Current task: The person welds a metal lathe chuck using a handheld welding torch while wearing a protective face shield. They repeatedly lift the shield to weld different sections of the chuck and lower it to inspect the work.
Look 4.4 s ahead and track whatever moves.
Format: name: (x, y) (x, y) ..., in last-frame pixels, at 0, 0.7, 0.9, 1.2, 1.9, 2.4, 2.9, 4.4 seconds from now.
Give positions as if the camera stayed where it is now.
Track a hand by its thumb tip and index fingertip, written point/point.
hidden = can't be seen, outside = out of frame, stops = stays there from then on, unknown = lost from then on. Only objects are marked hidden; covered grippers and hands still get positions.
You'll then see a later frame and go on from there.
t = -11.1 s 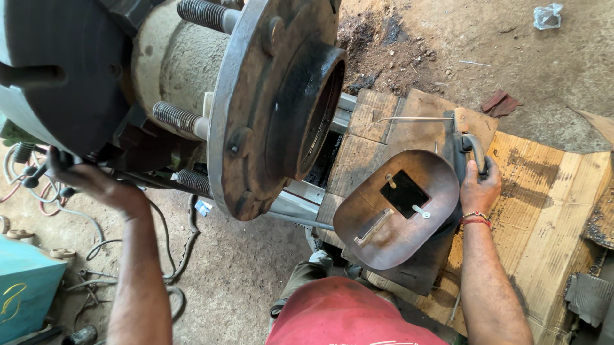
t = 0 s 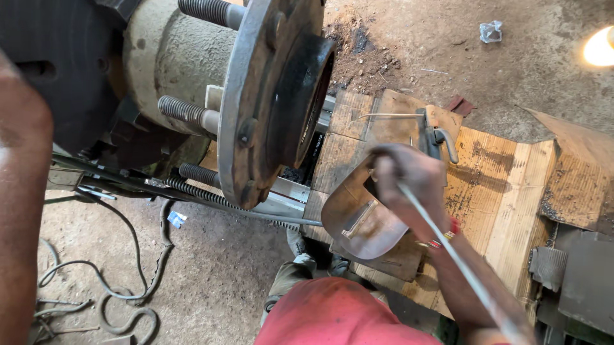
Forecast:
dark round lathe chuck: (67, 81) (62, 74) (61, 72) (59, 69) (59, 69) (79, 58) (87, 43) (83, 93)
brown welding face shield: (365, 216) (365, 216) (365, 216) (381, 201) (378, 203) (378, 203) (378, 203) (376, 195)
welding electrode holder: (432, 139) (432, 139) (432, 139) (437, 150) (474, 164) (491, 181) (492, 227) (492, 219)
thin metal rod: (451, 251) (478, 234) (482, 239) (461, 261) (461, 261) (461, 261) (461, 261) hidden
right hand: (382, 165)/(368, 158) (461, 228)/(460, 209) (457, 233)/(459, 214) (437, 134)/(452, 132) (482, 164)/(482, 166) (487, 197)/(494, 176) (481, 240)/(492, 227) (483, 250)/(480, 217)

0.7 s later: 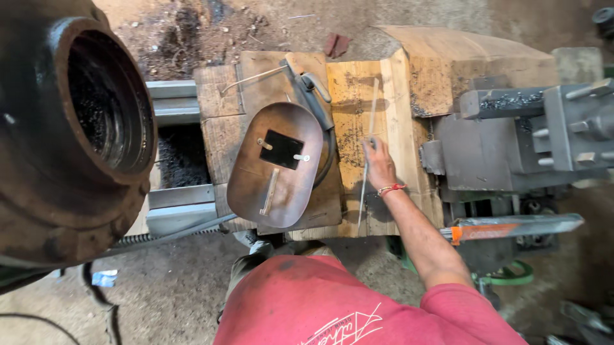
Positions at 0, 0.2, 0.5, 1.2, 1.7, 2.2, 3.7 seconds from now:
metal wheel hub with studs: (72, 125) (72, 125) (72, 125) (72, 125) (78, 108) (85, 120) (94, 96)
welding electrode holder: (309, 96) (309, 96) (315, 93) (350, 93) (364, 103) (380, 143) (373, 137)
thin metal rod: (367, 155) (375, 156) (356, 186) (356, 186) (356, 186) (356, 186) hidden
right hand: (367, 154)/(359, 137) (367, 159)/(362, 142) (307, 78)/(321, 70) (357, 90)/(359, 92) (367, 119)/(368, 98) (376, 158)/(383, 142) (377, 167)/(368, 139)

